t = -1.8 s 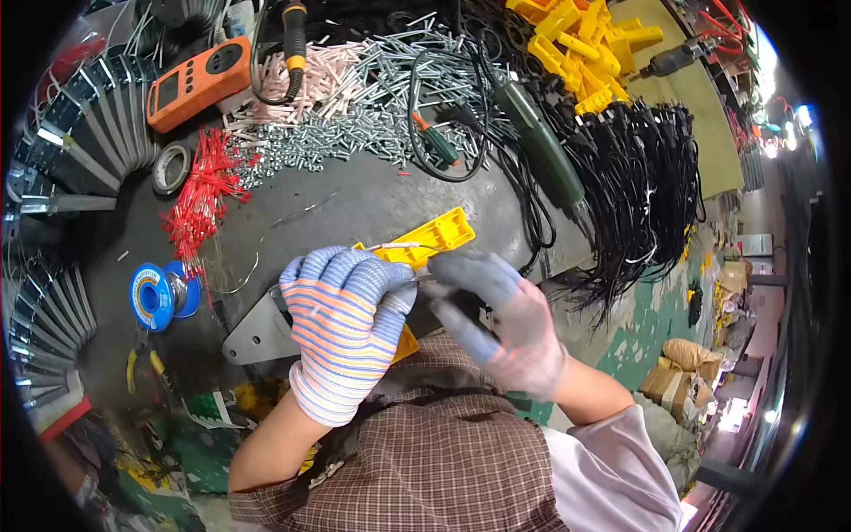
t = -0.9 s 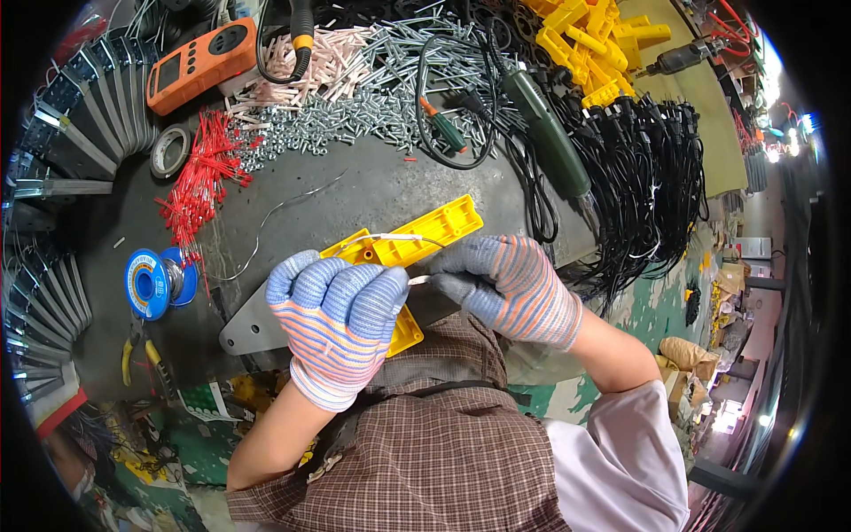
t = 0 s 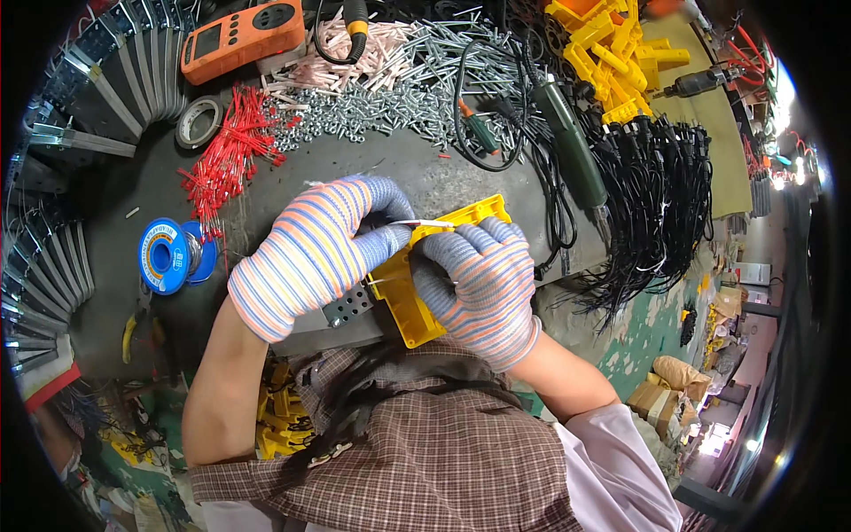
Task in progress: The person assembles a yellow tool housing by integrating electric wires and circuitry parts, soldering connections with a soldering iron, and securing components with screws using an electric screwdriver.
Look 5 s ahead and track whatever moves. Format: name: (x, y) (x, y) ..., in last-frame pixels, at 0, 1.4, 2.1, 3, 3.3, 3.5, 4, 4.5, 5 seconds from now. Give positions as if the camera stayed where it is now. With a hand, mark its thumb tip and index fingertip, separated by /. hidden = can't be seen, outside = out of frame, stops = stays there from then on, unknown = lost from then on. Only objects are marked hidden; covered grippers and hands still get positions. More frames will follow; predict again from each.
yellow tool housing with metal heating plate: (392, 279) (397, 272) (403, 273) (381, 244) (381, 244) (386, 264) (381, 271) (354, 276) (358, 275)
small green and orange screwdriver: (476, 126) (483, 109) (519, 229) hidden hidden hidden (502, 131) stops
black power cord with plug: (558, 219) (558, 219) (558, 219) (558, 219) (558, 219) (558, 219) (556, 226) (524, 179) (521, 173)
left hand: (404, 238)/(399, 227) (385, 227)/(380, 211) (384, 223)/(388, 204) (578, 362)/(589, 306) (560, 339)/(549, 222) (393, 294)/(335, 224) (366, 313)/(339, 240) (333, 319)/(310, 246) (352, 308)/(329, 221)
right hand: (420, 268)/(428, 252) (487, 137)/(503, 126) (551, 216)/(475, 214) (444, 253)/(421, 208) (490, 291)/(458, 217) (483, 181)/(477, 150) (540, 290)/(537, 265) (495, 244)/(482, 219) (498, 234)/(490, 222)

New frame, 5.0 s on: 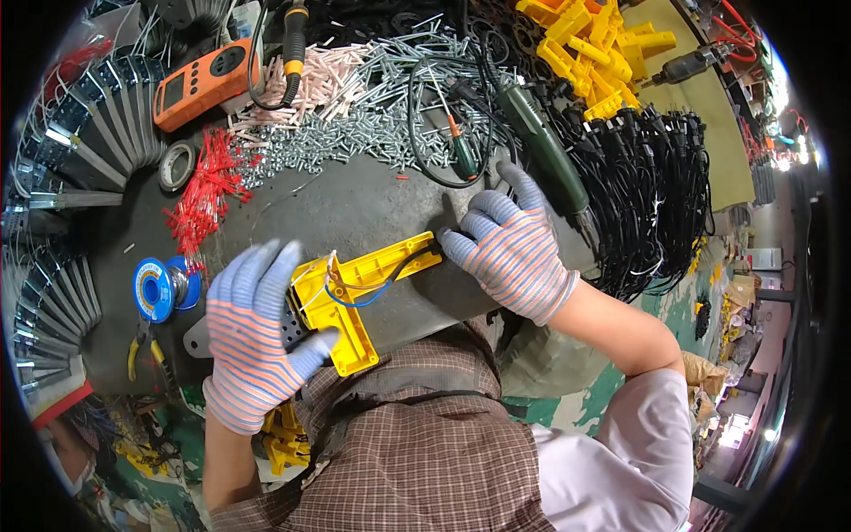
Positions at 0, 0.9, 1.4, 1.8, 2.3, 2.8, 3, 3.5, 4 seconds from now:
yellow tool housing with metal heating plate: (323, 301) (319, 294) (326, 278) (327, 298) (332, 297) (331, 290) (326, 302) (343, 288) (348, 305)
yellow plastic housing cover: hidden hidden hidden (617, 62) (617, 62) (595, 56) (577, 41) (558, 217) (437, 296)
black power cord with plug: (489, 186) (520, 206) stops
left hand: (322, 330)/(291, 252) (359, 352)/(352, 340) (339, 339)/(349, 323) (328, 323)/(319, 303) (324, 320)/(348, 267) (326, 318)/(354, 268) (327, 319)/(347, 278) (330, 310)/(367, 262) (339, 294)/(365, 260)
right hand: (468, 252)/(458, 240) (371, 302)/(376, 284) (371, 287)/(379, 265) (346, 283)/(349, 249) (537, 67)/(536, 52) (588, 48)/(594, 55) (554, 60)/(573, 65) (480, 186)/(472, 184) (395, 255)/(405, 228)

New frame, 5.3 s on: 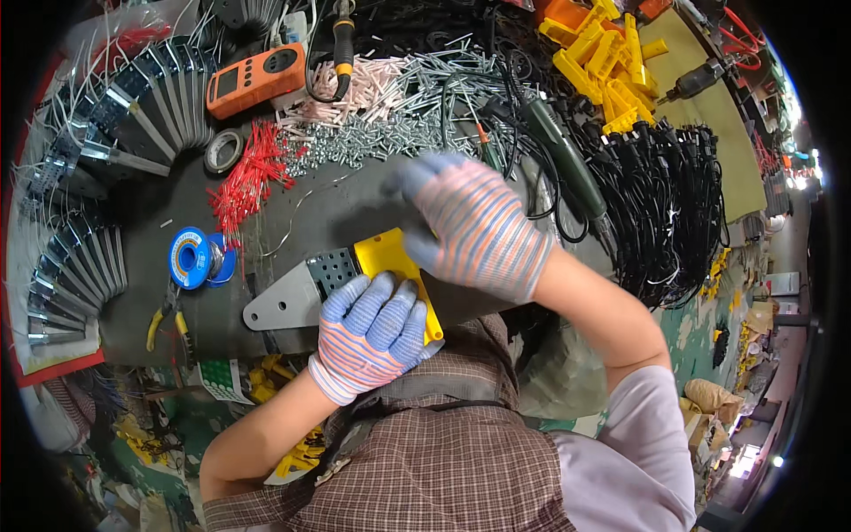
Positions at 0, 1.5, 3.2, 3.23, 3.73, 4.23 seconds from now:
yellow tool housing with metal heating plate: (346, 270) (352, 275) (351, 248) (351, 247) (349, 255) (354, 254)
yellow plastic housing cover: (392, 263) (402, 280) (415, 264) (414, 265) (412, 270) (414, 274)
left hand: (436, 341)/(422, 303) (288, 191)/(295, 173) (402, 350)/(401, 314) (402, 350)/(400, 314) (406, 353)/(400, 317) (409, 360)/(409, 319)
right hand: (416, 227)/(404, 187) (395, 170)/(397, 164) (450, 378)/(444, 359) (445, 374)/(442, 357) (423, 345)/(410, 332) (450, 361)/(445, 341)

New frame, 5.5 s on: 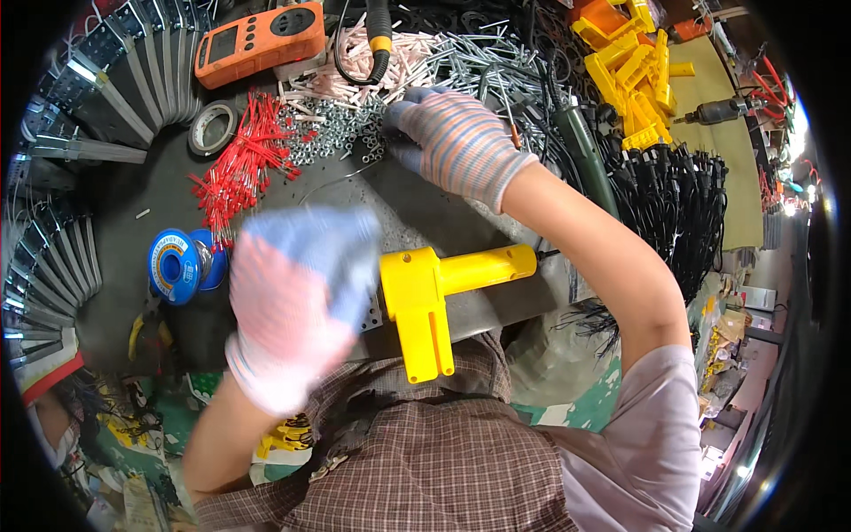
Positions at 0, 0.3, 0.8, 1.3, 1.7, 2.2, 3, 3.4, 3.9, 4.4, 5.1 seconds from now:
yellow tool housing with metal heating plate: (375, 306) (375, 306) (403, 314) (350, 277) (334, 300) (332, 305) (402, 328) (402, 328) (387, 342) (410, 339) (345, 319)
yellow plastic housing cover: (420, 295) (420, 295) (430, 314) (461, 280) (457, 267) (464, 272) (414, 309) (414, 309) (408, 328) (426, 320) (471, 274)
dark green electric screwdriver: (585, 160) (585, 160) (585, 160) (585, 160) (585, 160) (585, 160) (585, 160) (585, 160) (585, 160) (585, 160) (713, 173)
long silver screw: hidden hidden hidden hidden hidden hidden (450, 171) (440, 301) (421, 305) hidden hidden
long silver screw: hidden hidden hidden hidden hidden hidden (437, 159) (409, 246) hidden hidden hidden
left hand: (369, 270)/(369, 231) (338, 148)/(342, 138) (484, 245)/(489, 231) (473, 290)/(491, 249) (454, 288)/(470, 234) (464, 290)/(472, 244) (448, 176)/(429, 127) (409, 232)/(413, 208) (433, 272)/(446, 250) (441, 283)/(428, 267) (456, 299)/(452, 243)
right hand: (398, 142)/(397, 126) (419, 147)/(420, 127) (497, 300)/(518, 281) (488, 291)/(511, 275) (500, 279)/(501, 256) (464, 100)/(452, 91) (456, 187)/(453, 159) (461, 312)/(457, 289) (449, 302)/(452, 286) (493, 329)/(491, 299) (739, 161)/(699, 115)

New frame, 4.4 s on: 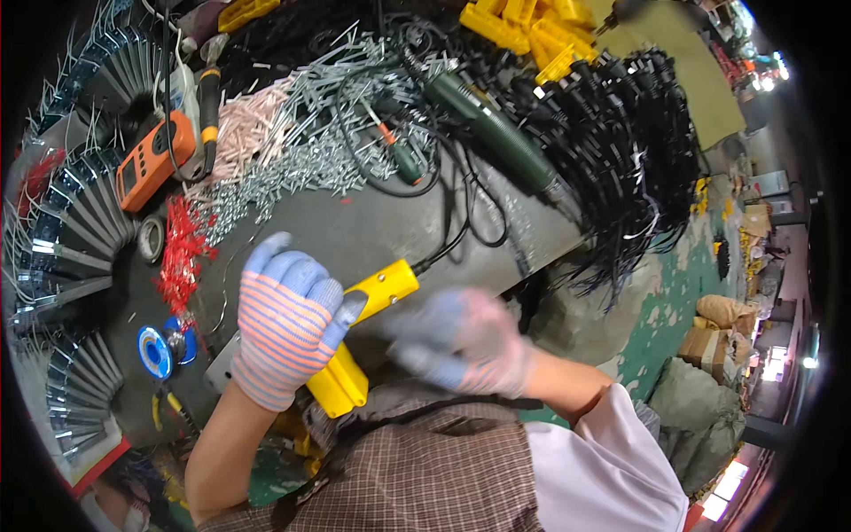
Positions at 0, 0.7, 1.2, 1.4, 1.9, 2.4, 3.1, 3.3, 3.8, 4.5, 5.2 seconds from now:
yellow tool housing with metal heating plate: (312, 366) (272, 358) (276, 352) (276, 354) (282, 353) (278, 353) (282, 354) (284, 354) (285, 355) (282, 342) (274, 343)
yellow plastic housing cover: (343, 343) (388, 285) (394, 279) (390, 279) (398, 278) (393, 276) (398, 274) (401, 273) (400, 271) (336, 331) (331, 332)
dark green electric screwdriver: (495, 136) (598, 58) (507, 200) (511, 261) (590, 264) (605, 333) (442, 338) (524, 327) (484, 356) (142, 366) (143, 390)
left hand: (352, 305)/(330, 295) (387, 312)/(363, 262) (396, 313)/(370, 268) (389, 314)/(370, 271) (390, 304)/(371, 266) (392, 307)/(371, 263) (389, 305)/(374, 254) (394, 307)/(375, 256) (397, 304)/(373, 255) (377, 402)/(352, 379) (373, 385)/(355, 366)
right hand: (412, 337)/(400, 308) (626, 23)/(551, 1) (385, 267)/(389, 267) (375, 231)/(376, 215) (481, 334)/(428, 272) (485, 292)/(453, 272) (404, 361)/(413, 243) (457, 346)/(448, 300) (433, 358)/(428, 318) (178, 388)/(167, 209) (202, 422)/(165, 309)

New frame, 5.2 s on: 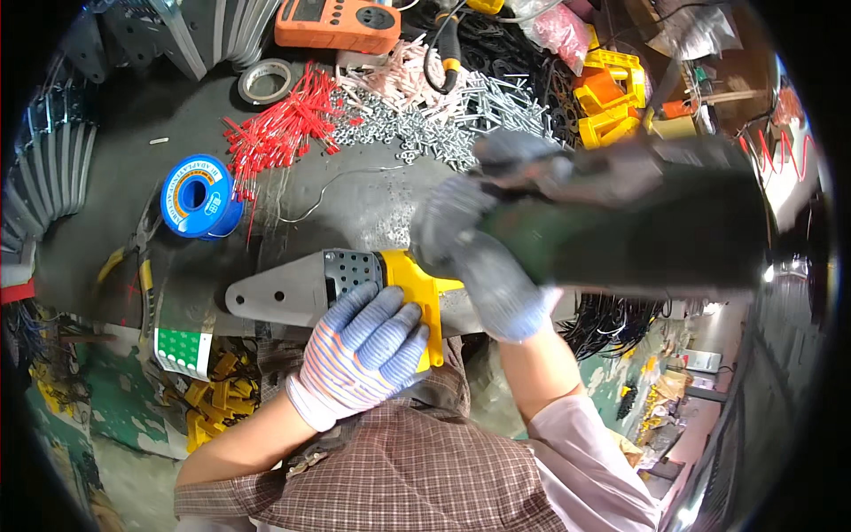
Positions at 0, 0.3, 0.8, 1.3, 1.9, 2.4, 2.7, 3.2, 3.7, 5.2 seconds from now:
yellow tool housing with metal heating plate: (364, 273) (375, 217) (383, 238) (384, 241) (385, 236) (365, 292) (359, 297) (351, 296) (363, 293) (362, 298)
yellow plastic housing cover: (416, 290) (433, 236) (429, 244) (430, 244) (428, 238) (414, 290) (406, 294) (398, 296) (408, 300) (407, 303)
dark green electric screwdriver: (612, 233) (670, 349) (628, 376) (642, 390) (615, 357) (612, 288) (566, 275) (565, 273) (556, 279) (560, 290)
left hand: (414, 357)/(421, 332) (422, 319)/(430, 266) (375, 263)/(391, 194) (377, 265)/(391, 196) (381, 262)/(392, 189) (362, 317)/(371, 247) (359, 322)/(373, 251) (353, 324)/(370, 253) (372, 320)/(378, 252) (364, 331)/(384, 256)
right hand: (548, 297)/(548, 179) (628, 365)/(649, 194) (523, 352)/(548, 270) (505, 376)/(544, 317) (445, 338)/(486, 292) (684, 253)/(657, 212) (618, 250)/(596, 224) (618, 252)/(597, 222) (606, 258)/(590, 235) (615, 271)/(591, 236)

